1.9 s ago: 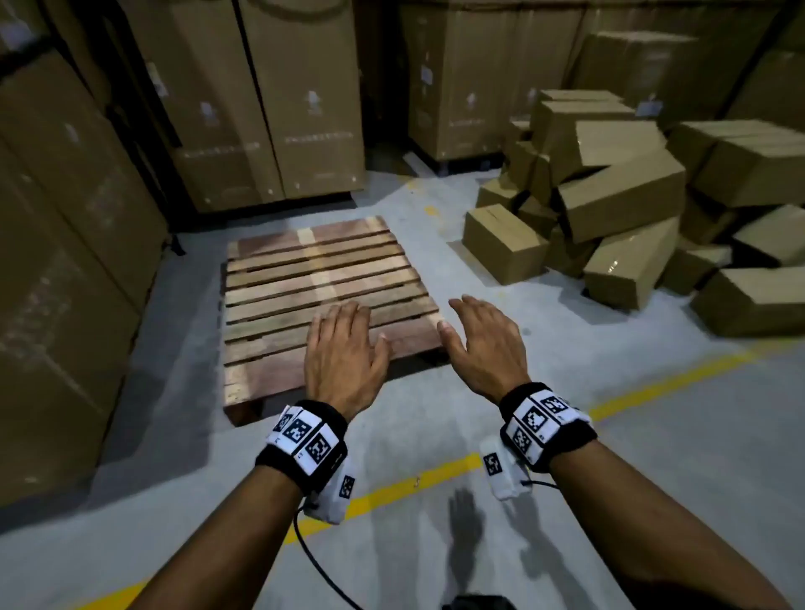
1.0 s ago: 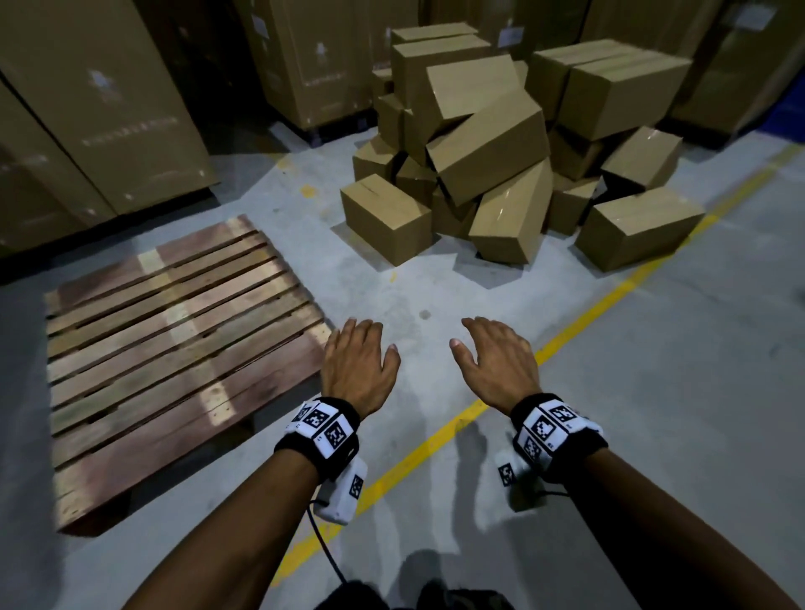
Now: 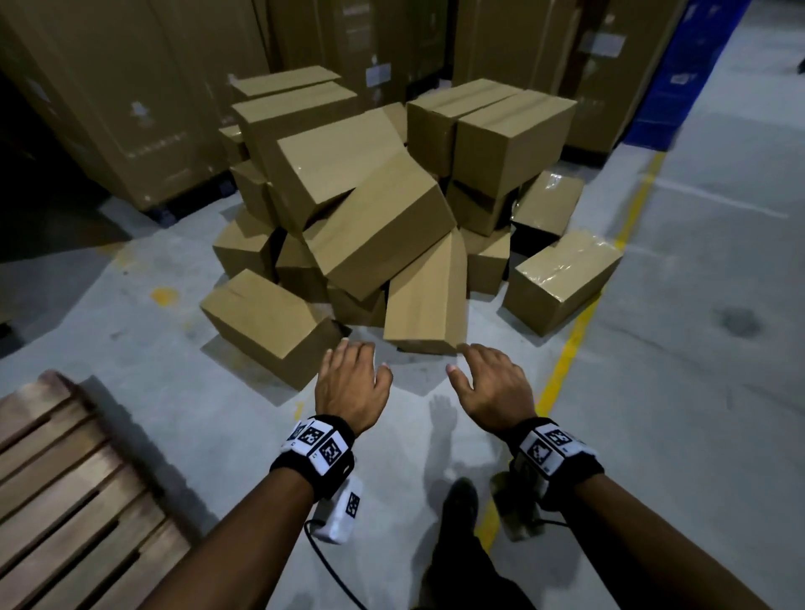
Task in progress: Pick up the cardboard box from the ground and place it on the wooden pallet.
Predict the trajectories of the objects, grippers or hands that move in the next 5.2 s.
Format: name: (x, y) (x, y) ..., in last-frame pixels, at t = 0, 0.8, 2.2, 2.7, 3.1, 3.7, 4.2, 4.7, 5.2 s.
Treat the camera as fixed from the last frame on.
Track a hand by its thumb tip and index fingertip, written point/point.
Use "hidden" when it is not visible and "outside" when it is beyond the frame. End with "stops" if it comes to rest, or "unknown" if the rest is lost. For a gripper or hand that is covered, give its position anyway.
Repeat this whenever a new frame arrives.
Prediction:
long taped cardboard box: (513, 140) (513, 140) (513, 140) (516, 142) (514, 145) (523, 149) (524, 132) (536, 116) (530, 106)
left hand: (381, 372)/(366, 352) (484, 188)/(476, 183) (508, 102)/(494, 105) (500, 99)/(487, 106) (507, 105)/(495, 108) (519, 108)/(507, 102) (518, 99)/(507, 84) (529, 87)/(511, 67) (537, 81)/(509, 61)
right hand: (449, 375)/(460, 370) (528, 189)/(534, 197) (562, 112)/(564, 122) (539, 106)/(549, 128) (543, 119)/(548, 129) (551, 128)/(564, 135) (541, 106)/(569, 105) (562, 91)/(586, 81) (567, 85)/(583, 63)

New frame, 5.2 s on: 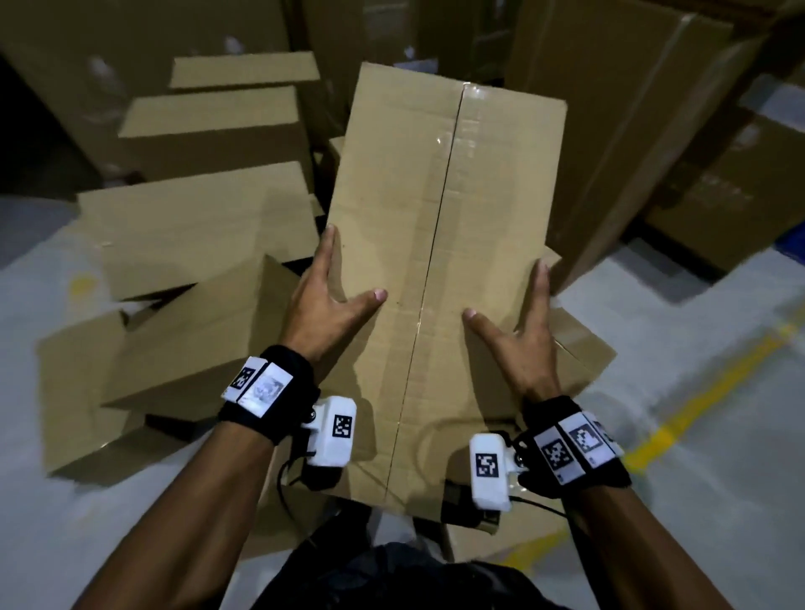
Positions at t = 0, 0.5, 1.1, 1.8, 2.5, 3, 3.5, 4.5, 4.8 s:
long taped cardboard box: (428, 292) outside hidden hidden hidden hidden hidden hidden hidden
left hand: (387, 288)/(333, 220) outside unknown
right hand: (476, 308)/(553, 258) (120, 431)/(197, 300) outside unknown

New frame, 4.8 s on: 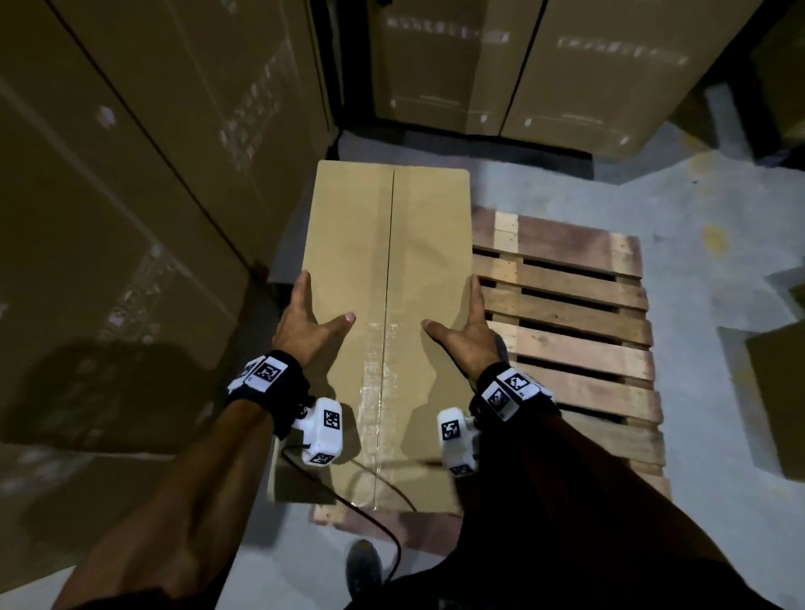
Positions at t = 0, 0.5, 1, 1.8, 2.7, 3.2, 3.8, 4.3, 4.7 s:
long taped cardboard box: (384, 330) (405, 280) (407, 276) (405, 260) (407, 260) (407, 265) (407, 259) (407, 254) (405, 261)
left hand: (350, 317)/(299, 273) (384, 264)/(350, 240) (389, 262)/(366, 238) (387, 251)/(366, 231) (370, 321)/(347, 331) (380, 317)/(376, 326) (379, 307)/(377, 315) (378, 307)/(377, 314) (375, 332)/(364, 332)
right hand: (429, 324)/(482, 278) (436, 268)/(465, 244) (430, 270)/(458, 256) (424, 261)/(448, 251) (417, 334)/(430, 301) (415, 332)/(414, 302) (415, 324)/(413, 291) (415, 326)/(413, 290) (422, 324)/(428, 309)

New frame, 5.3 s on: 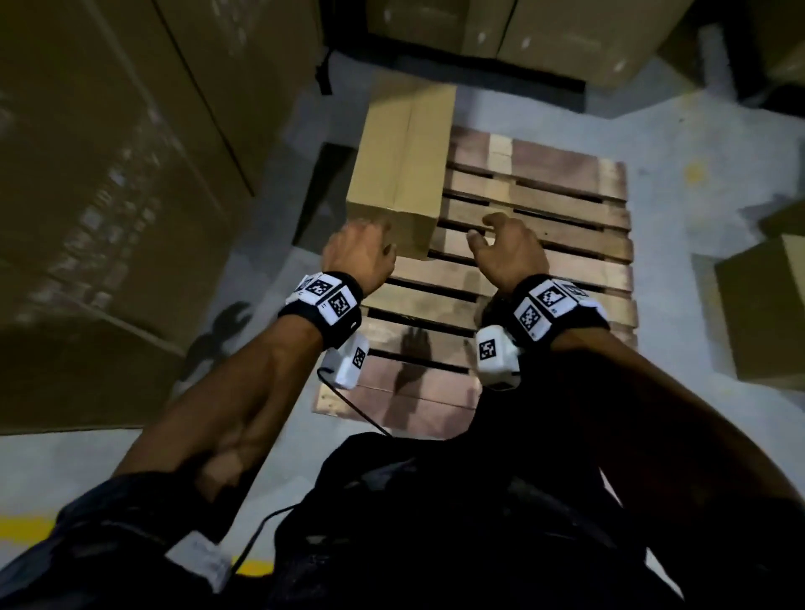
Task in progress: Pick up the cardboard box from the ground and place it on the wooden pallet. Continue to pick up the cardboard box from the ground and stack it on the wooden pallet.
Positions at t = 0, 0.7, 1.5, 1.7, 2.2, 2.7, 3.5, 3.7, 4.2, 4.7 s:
left hand: (392, 246)/(385, 231) (660, 373)/(650, 343) outside outside outside outside outside outside outside outside
right hand: (472, 232)/(484, 222) (765, 427)/(772, 408) outside outside outside outside outside outside outside outside

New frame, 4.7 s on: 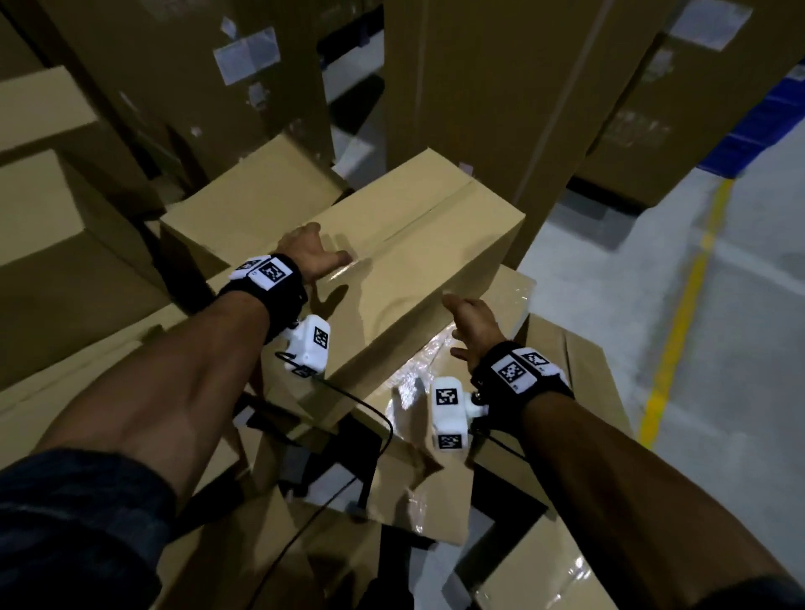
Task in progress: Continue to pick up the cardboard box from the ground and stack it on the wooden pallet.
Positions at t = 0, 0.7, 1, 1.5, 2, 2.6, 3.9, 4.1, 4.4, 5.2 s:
long taped cardboard box: (384, 270) (386, 284) (401, 291) (414, 304) (444, 339) (475, 575) hidden hidden hidden hidden
left hand: (349, 255)/(312, 230) (362, 240)/(325, 216) (379, 244)/(343, 210) (398, 265)/(377, 218) (405, 332)/(360, 273) outside unknown
right hand: (444, 297)/(459, 304) (430, 289)/(454, 303) (444, 306)/(484, 300) (443, 315)/(498, 328) (490, 361)/(555, 342) outside unknown

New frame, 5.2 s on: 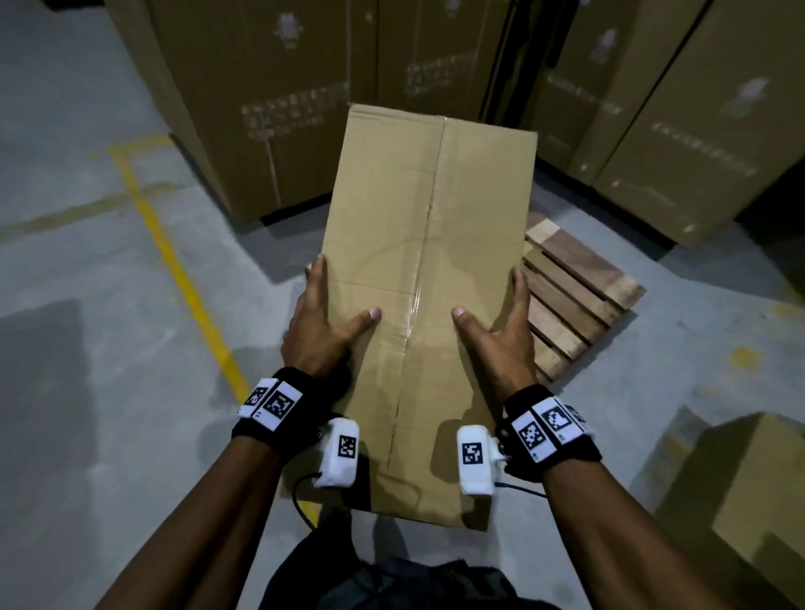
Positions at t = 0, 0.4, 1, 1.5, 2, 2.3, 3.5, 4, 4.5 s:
long taped cardboard box: (415, 312) (408, 208) (429, 150) (417, 139) (414, 135) (432, 148) (486, 210) stops
left hand: (381, 316)/(317, 261) (379, 201)/(341, 152) (411, 137)/(391, 102) (408, 121)/(407, 102) (407, 117)/(408, 100) (425, 129)/(424, 113) (480, 197)/(468, 186) (483, 199)/(474, 186) (480, 203)/(475, 188)
right hand: (463, 316)/(526, 270) (441, 212)/(507, 188) (459, 149)/(512, 140) (442, 132)/(489, 136) (435, 127)/(480, 138) (456, 147)/(495, 157) (502, 209)/(528, 217) stops

